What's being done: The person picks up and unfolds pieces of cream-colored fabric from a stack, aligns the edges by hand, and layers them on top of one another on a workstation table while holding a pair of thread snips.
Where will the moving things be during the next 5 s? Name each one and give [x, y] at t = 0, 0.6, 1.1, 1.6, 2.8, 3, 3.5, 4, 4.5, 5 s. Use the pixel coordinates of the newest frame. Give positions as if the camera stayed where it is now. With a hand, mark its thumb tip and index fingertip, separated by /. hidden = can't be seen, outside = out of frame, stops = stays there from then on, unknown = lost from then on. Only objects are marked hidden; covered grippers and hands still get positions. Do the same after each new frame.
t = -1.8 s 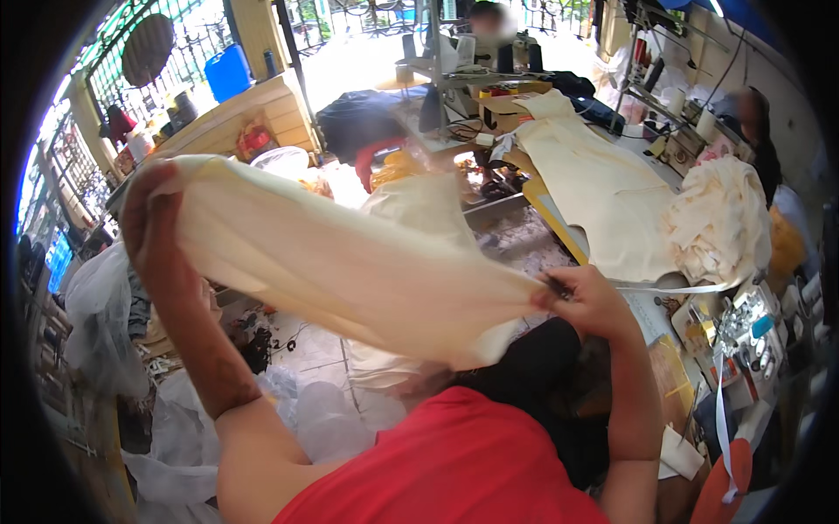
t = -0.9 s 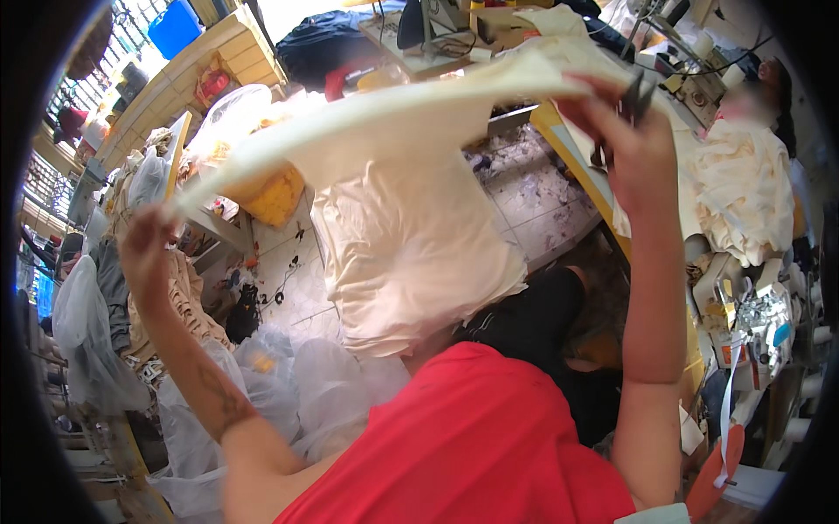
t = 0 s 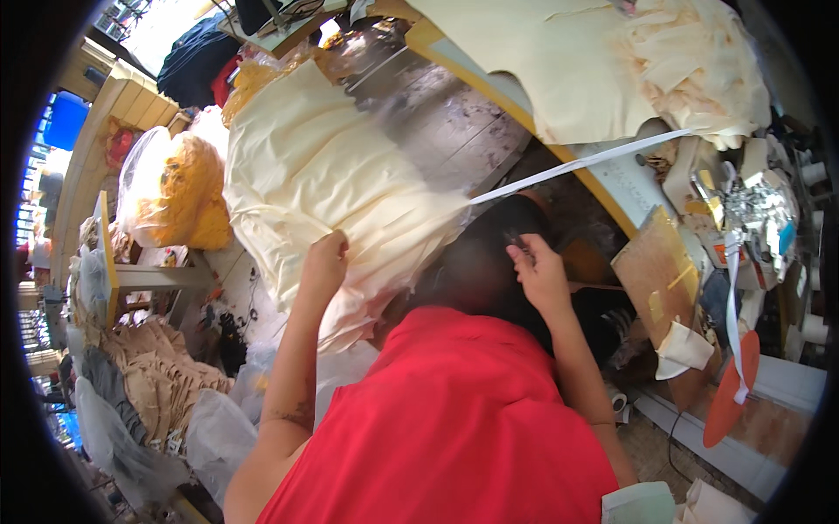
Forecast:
black thread snips: [519, 244] [508, 249] [504, 246] [597, 241] [623, 196] [633, 214] [636, 228] [698, 378] [688, 523] [716, 124]
cream fabric piece: [334, 190] [343, 208] [346, 183] stops
cream fabric piece: hidden hidden hidden hidden [699, 133] [692, 131] [702, 144] [708, 123] [626, 69] [468, 184]
white elastic tape strip: [577, 164] [577, 164] [597, 175] [618, 168] [640, 230] [644, 240] [676, 275] [674, 303] hidden hidden
left hand: [343, 253]/[341, 246] [369, 262]/[359, 258] [472, 240]/[496, 220] [472, 245]/[487, 217] [602, 208]/[597, 214] [603, 216]/[595, 220] [616, 235]/[608, 240] [666, 191]/[665, 180] outside unknown
right hand: [509, 248]/[516, 245] [503, 253]/[509, 253] [500, 250]/[513, 258] [583, 226]/[589, 235] [617, 203]/[628, 214] [625, 219]/[632, 231] [630, 232]/[636, 242] [686, 370]/[677, 358] outside [698, 99]/[714, 46]

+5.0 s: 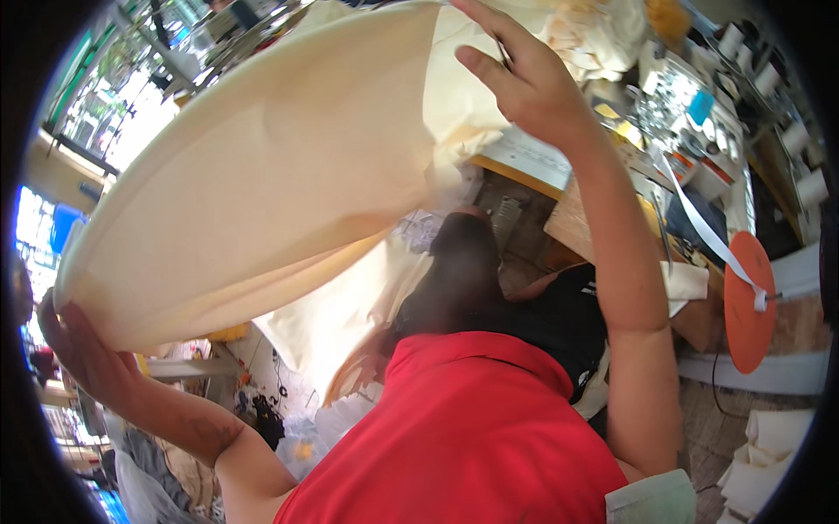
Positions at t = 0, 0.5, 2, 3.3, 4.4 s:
black thread snips: [505, 54] [304, 100] [439, 250] [521, 102] [362, 187]
cream fabric piece: [269, 190] [206, 301] [299, 251] [325, 244] [325, 244]
cream fabric piece: hidden hidden [444, 115] [432, 104] [231, 251]
left hand: [67, 309]/[57, 287] [52, 338]/[47, 324] [346, 303]/[340, 295] [316, 198]/[311, 211] [194, 364]/[192, 367]
right hand: [467, 49]/outside [284, 153]/[278, 136] [427, 259]/[432, 243] [533, 114]/[531, 102] [340, 199]/[331, 191]

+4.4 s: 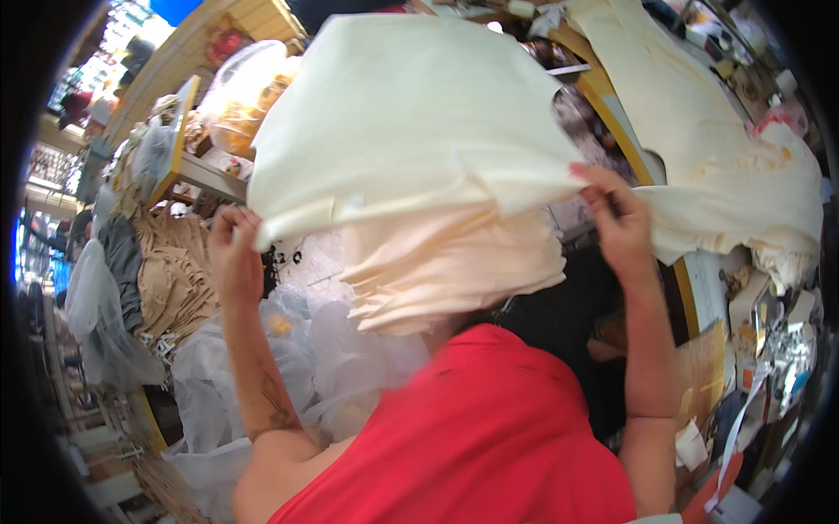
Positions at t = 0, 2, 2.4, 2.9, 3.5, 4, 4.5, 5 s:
black thread snips: [612, 204] [718, 306] [738, 273] [801, 304] [626, 201] [605, 260] [602, 279] [600, 237]
cream fabric piece: [413, 131] [482, 132] [482, 132] [482, 132] [482, 132] hidden hidden hidden
cream fabric piece: hidden [672, 197] [447, 177] [471, 250] [418, 156] [439, 167] [433, 160] [433, 160]
cream fabric piece: hidden hidden hidden hidden [775, 195] [775, 195] [775, 195] [762, 163]
left hand: [253, 217]/[248, 219] [517, 188]/[514, 169] [143, 248]/[113, 238] [145, 194]/[150, 167] [226, 223]/[235, 220] [479, 215]/[480, 200] [588, 228]/[595, 225] [586, 225]/[596, 223]
right hand: [582, 192]/[577, 173] [716, 305]/[739, 284] [726, 257]/[742, 222] [763, 256]/[757, 237] [607, 187]/[600, 168] [597, 259]/[603, 250] [595, 277]/[602, 269] [595, 249]/[601, 252]

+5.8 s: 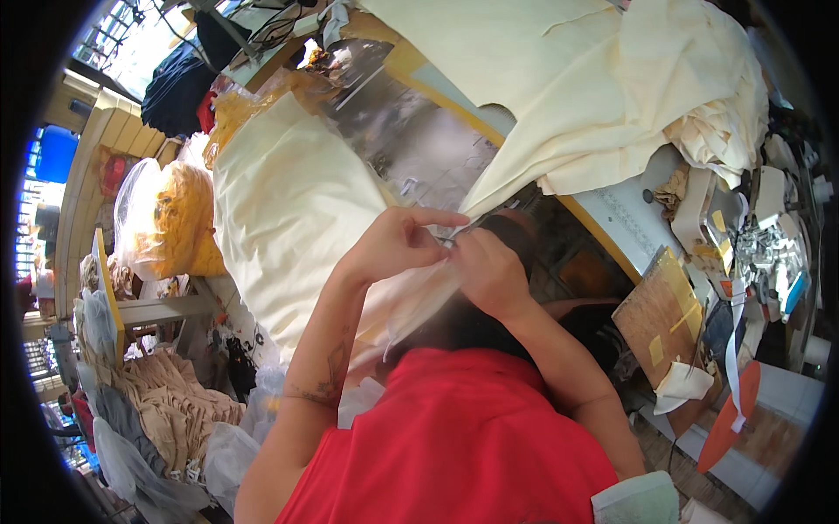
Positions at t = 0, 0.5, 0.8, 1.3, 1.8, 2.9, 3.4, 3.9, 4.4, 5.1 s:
black thread snips: [454, 238] [584, 257] [651, 232] [605, 135] [449, 271] [483, 265] [499, 284] [453, 251] [556, 264] [747, 316]
cream fabric piece: [590, 131] [625, 137] [457, 187] [270, 290] [194, 427] [314, 238] [302, 224] stops
cream fabric piece: hidden hidden hidden hidden [551, 138] [551, 138] [551, 138] [537, 145] [552, 146] [358, 349]
left hand: [437, 252]/[455, 222] [439, 194]/[430, 194] [176, 319]/[159, 306] [111, 450]/[103, 443] unknown
right hand: [454, 250]/[462, 247] [570, 246]/[582, 231] [642, 223]/[664, 173] [571, 143]/[567, 102] [428, 290]/[417, 259] [466, 260]/[462, 242] [491, 288]/[496, 274] [458, 264]/[465, 261] [546, 251]/[556, 238] [714, 297]/[717, 271]

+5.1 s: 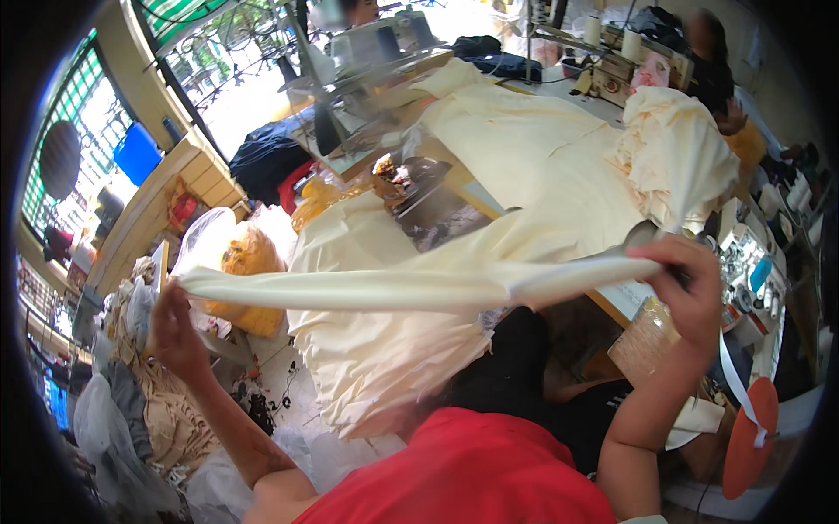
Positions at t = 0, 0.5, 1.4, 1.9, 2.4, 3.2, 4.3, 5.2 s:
black thread snips: [678, 272] [541, 135] [542, 342] [512, 309] [558, 354] [600, 285] [567, 193] [476, 73]
cream fabric piece: [433, 282] [382, 220] [382, 288] [382, 288] [382, 288] [382, 288] [382, 288] hidden
cream fabric piece: hidden [593, 218] [593, 218] [593, 218] [604, 216] [532, 270] [340, 297] [348, 233]
left hand: [180, 290]/[175, 278] [196, 198]/[189, 191] [443, 313]/[439, 312] [497, 306]/[487, 296] [531, 259]/[537, 268] [389, 323]/[391, 328] [138, 311]/[122, 298] [167, 215]/[172, 205]
right hand: [647, 270]/[638, 248] [513, 120]/[501, 110] [529, 339]/[537, 334] [512, 314]/[520, 318] [550, 347]/[562, 342] [596, 288]/[607, 282] [548, 192]/[546, 198] [445, 60]/[439, 57]

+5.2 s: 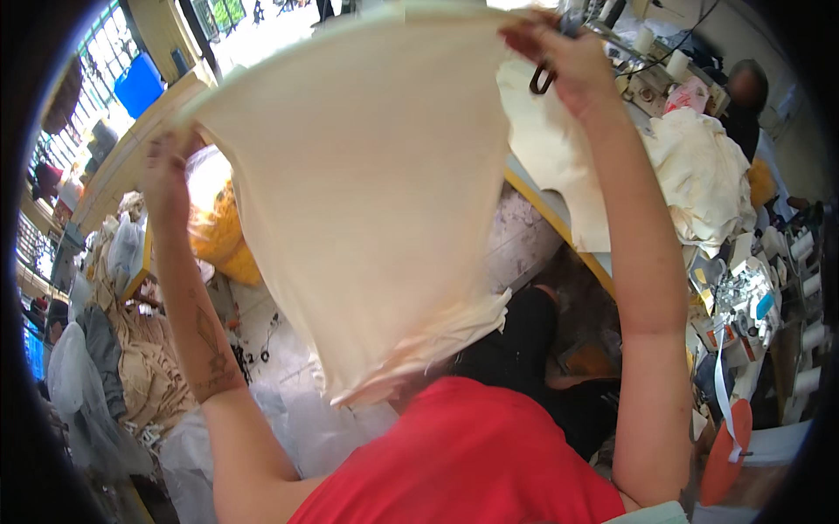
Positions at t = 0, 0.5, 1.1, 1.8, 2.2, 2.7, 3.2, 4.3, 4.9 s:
black thread snips: [556, 50] [526, 270] [542, 329] [510, 300] [617, 229] [654, 199] [691, 200] [547, 326] [514, 294]
cream fabric piece: [374, 190] [366, 238] [388, 252] [388, 252] [388, 252] [388, 252] [388, 252] hidden hidden
cream fabric piece: hidden [587, 198] [587, 198] [577, 203] [575, 204] [500, 205] [381, 268] [365, 266] [393, 252]
left hand: [159, 152]/[166, 141] [270, 351]/[280, 348] [499, 284]/[496, 278] [496, 295]/[497, 281] [497, 282]/[493, 281] [221, 244]/[221, 232] [87, 288]/[93, 248] [364, 323]/[350, 312] [484, 266]/[484, 278]
right hand: [528, 28]/[520, 24] [514, 269]/[500, 257] [535, 331]/[540, 326] [512, 305]/[519, 306] [613, 225]/[618, 211] [626, 204]/[629, 193] [649, 195]/[639, 181] [526, 320]/[530, 315] [511, 296]/[519, 298]

